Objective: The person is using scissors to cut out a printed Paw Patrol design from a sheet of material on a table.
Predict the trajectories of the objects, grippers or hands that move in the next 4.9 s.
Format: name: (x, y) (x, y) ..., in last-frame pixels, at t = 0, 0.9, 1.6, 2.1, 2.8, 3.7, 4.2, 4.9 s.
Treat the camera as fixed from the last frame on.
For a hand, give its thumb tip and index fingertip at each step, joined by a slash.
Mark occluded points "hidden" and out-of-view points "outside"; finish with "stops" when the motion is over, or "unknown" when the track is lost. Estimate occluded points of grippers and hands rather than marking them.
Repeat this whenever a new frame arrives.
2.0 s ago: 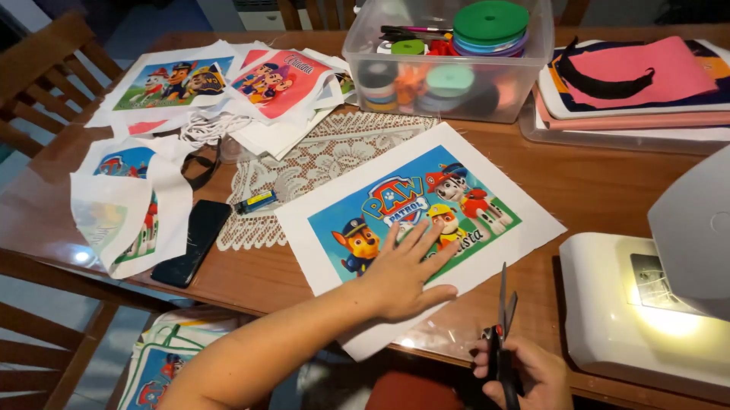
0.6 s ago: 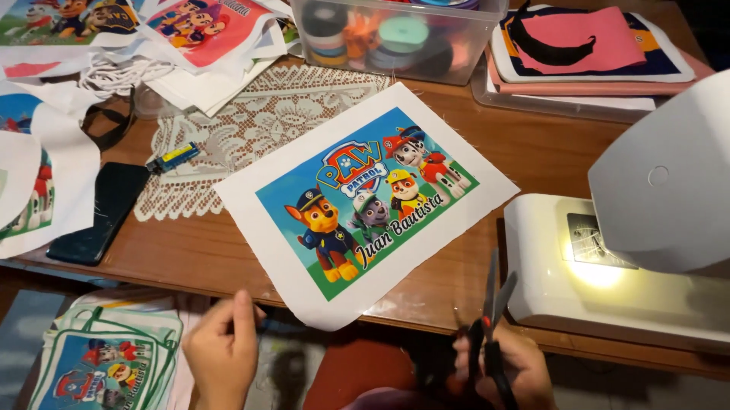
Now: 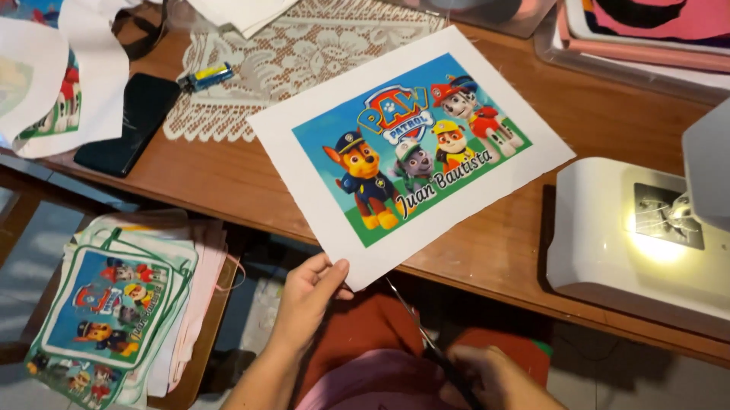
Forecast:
Paw Patrol printed fabric sheet: (411, 148) (411, 152) (411, 152) (411, 157) (411, 164) (411, 174) stops
black-handled scissors: (431, 345) (397, 335) (400, 337) (400, 337) (397, 335) (388, 332) (381, 324) (377, 317)
left hand: (346, 264)/(357, 259) (361, 284)/(369, 273) (362, 287)/(371, 279) (370, 296)/(379, 289) (370, 309)/(382, 300) (380, 327)/(378, 329) (381, 328)/(382, 330) (391, 328)/(405, 314)
right hand: (435, 390)/(440, 390) (395, 374)/(413, 375) (399, 379)/(419, 382) (400, 379)/(417, 384) (397, 374)/(414, 380) (391, 376)/(427, 374) (389, 370)/(415, 369) (387, 362)/(419, 360)

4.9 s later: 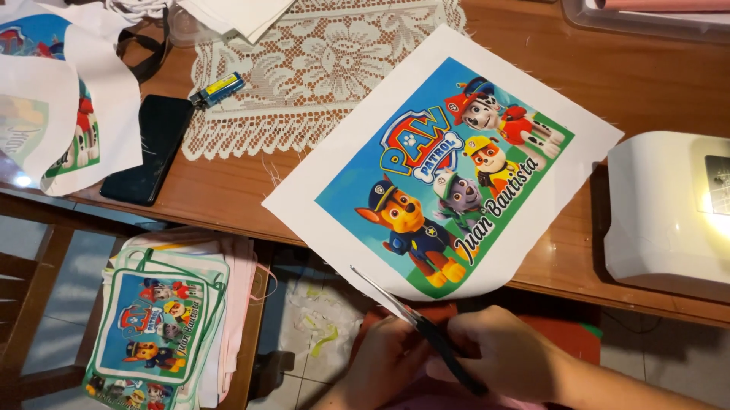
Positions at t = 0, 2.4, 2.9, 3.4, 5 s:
black-handled scissors: (417, 323) (377, 294) (364, 288) (353, 283) (342, 263)
thin white fabric strip: hidden hidden hidden (469, 359) (341, 301)
right hand: (434, 371)/(468, 365) (387, 338)/(431, 327) (370, 330)/(423, 316) (357, 323)/(410, 309) (356, 279)/(385, 266)

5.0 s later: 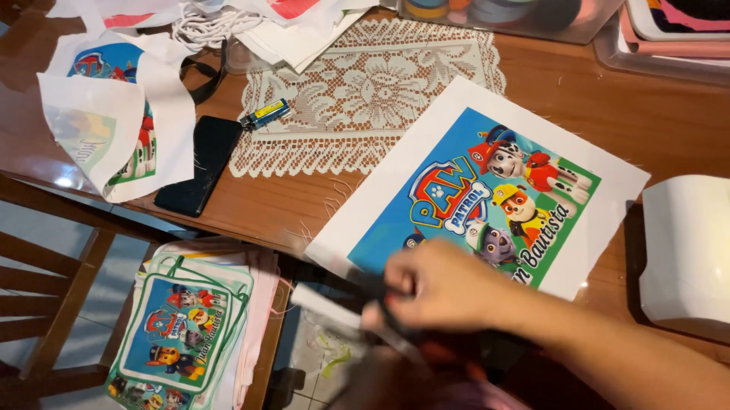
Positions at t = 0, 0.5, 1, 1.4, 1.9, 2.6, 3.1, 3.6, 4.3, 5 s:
Paw Patrol printed fabric sheet: (476, 216) (441, 182) (444, 173) (441, 212) (466, 153) (513, 160) (461, 160) (454, 170) (456, 173) (454, 179)
black-handled scissors: (367, 285) (386, 122) (477, 125) (469, 291) (526, 346) (582, 346) (504, 376) (463, 363) (468, 368) (467, 369)
thin white fabric strip: (356, 322) (349, 307) hidden hidden hidden hidden hidden hidden hidden hidden
left hand: (395, 392)/(390, 396) (352, 345)/(344, 337) (379, 296)/(380, 280) (366, 173)/(352, 146) (530, 143)/(525, 103) (444, 183)/(451, 163) (404, 296)/(408, 310) (420, 317)/(427, 310) (427, 321)/(434, 321) (435, 337)/(444, 329)
right hand: (381, 302)/(409, 291) (405, 150)/(426, 130) (476, 157)/(499, 143) (472, 331)/(494, 301) (536, 401)/(537, 365) (579, 396)/(561, 376) outside/(512, 404) (466, 409)/outside outside outside

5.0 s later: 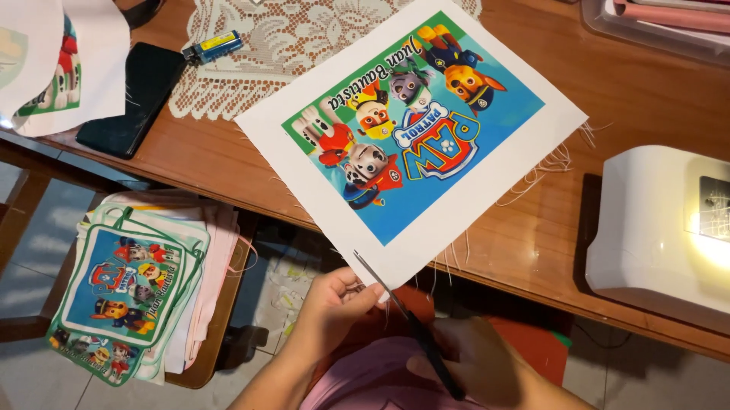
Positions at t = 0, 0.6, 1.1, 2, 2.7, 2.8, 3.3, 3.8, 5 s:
Paw Patrol printed fabric sheet: (413, 125) (406, 135) (404, 142) (402, 150) (392, 150) (392, 152) (381, 147) (370, 145) (357, 145)
black-handled scissors: (411, 321) (410, 322) (405, 317) (394, 308) (386, 301) (384, 301) (379, 297) (371, 294) (340, 281)
left hand: (381, 289)/(392, 282) (390, 302)/(390, 312) (394, 312)/(393, 326) (404, 315)/(421, 305) (405, 323)/(423, 314) (409, 325)/(420, 326) (415, 335)/(422, 333) (418, 335)/(426, 335) (428, 344)/(432, 341)
right hand: (412, 364)/(432, 365) (410, 363)/(434, 369) (409, 361)/(428, 363) (402, 355)/(429, 352) (396, 345)/(424, 349) (393, 345)/(425, 346) (387, 341)/(423, 340) (378, 336)/(420, 333) (346, 321)/(395, 316)

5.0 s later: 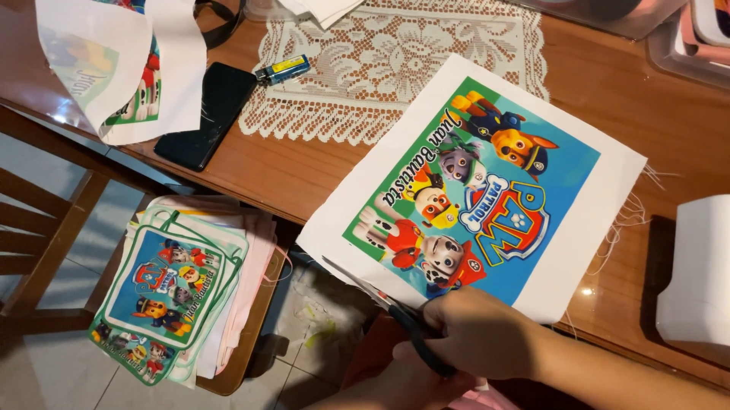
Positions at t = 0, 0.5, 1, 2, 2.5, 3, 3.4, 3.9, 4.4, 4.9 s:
Paw Patrol printed fabric sheet: (471, 198) (469, 201) (471, 205) (473, 204) (474, 202) (473, 199) (456, 162) (482, 148) (482, 157) (494, 166)
black-handled scissors: (394, 310) (381, 305) (373, 300) (354, 284) (349, 281) (509, 153) (473, 86) (549, 94) (600, 380) (503, 388)
thin white fabric strip: (479, 384) (475, 378) (470, 368) (445, 350) (436, 339) (357, 292) hidden hidden hidden hidden
left hand: (466, 378)/(472, 374) (462, 361)/(463, 362) (472, 379)/(473, 377) (427, 346)/(415, 340) (403, 334)/(393, 336) (328, 292)/(322, 280) (326, 263)/(323, 248) (389, 284)/(386, 260) (433, 292)/(439, 288) (453, 311)/(459, 313)
right hand: (400, 353)/(450, 351) (387, 349)/(443, 342) (373, 343)/(431, 340) (353, 322)/(414, 310) (354, 318)/(404, 308) (512, 199)/(554, 189) (477, 131)/(507, 104) (523, 131)/(563, 112) outside outside

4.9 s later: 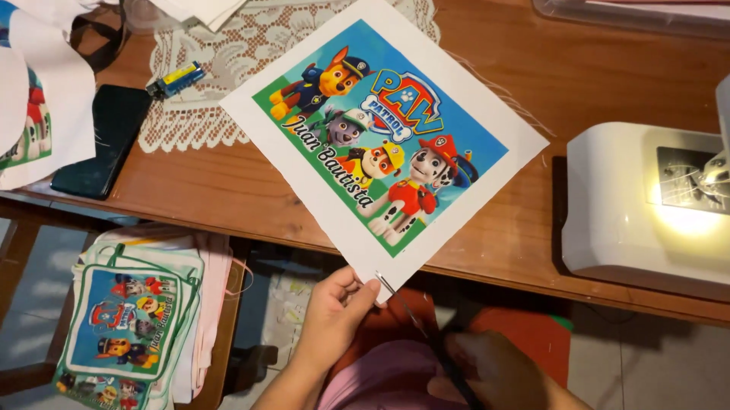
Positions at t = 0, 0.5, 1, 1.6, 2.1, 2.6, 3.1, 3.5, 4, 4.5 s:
Paw Patrol printed fabric sheet: (379, 134) (378, 133) (378, 134) (378, 136) (379, 143) (379, 152) (380, 162) (382, 167) (383, 174) (385, 178)
black-handled scissors: (438, 346) (428, 340) (429, 338) (433, 340) (431, 335) (426, 331) (428, 333) (429, 332) (426, 329) (422, 327)
left hand: (376, 283)/(385, 284) (381, 288)/(387, 292) (383, 287)/(390, 292) (385, 288)/(391, 295) (397, 301)/(398, 313) (404, 317)/(401, 328) (409, 325)/(412, 329) (413, 329)/(415, 330) (417, 336)/(422, 328) (425, 341)/(425, 334)
right hand: (427, 383)/(456, 380) (427, 380)/(442, 379) (429, 380)/(457, 382) (431, 382)/(464, 382) (429, 378)/(461, 378) (427, 377)/(456, 377) (433, 380)/(437, 375) (420, 374)/(459, 380) (417, 371)/(455, 374) (418, 369)/(454, 371)

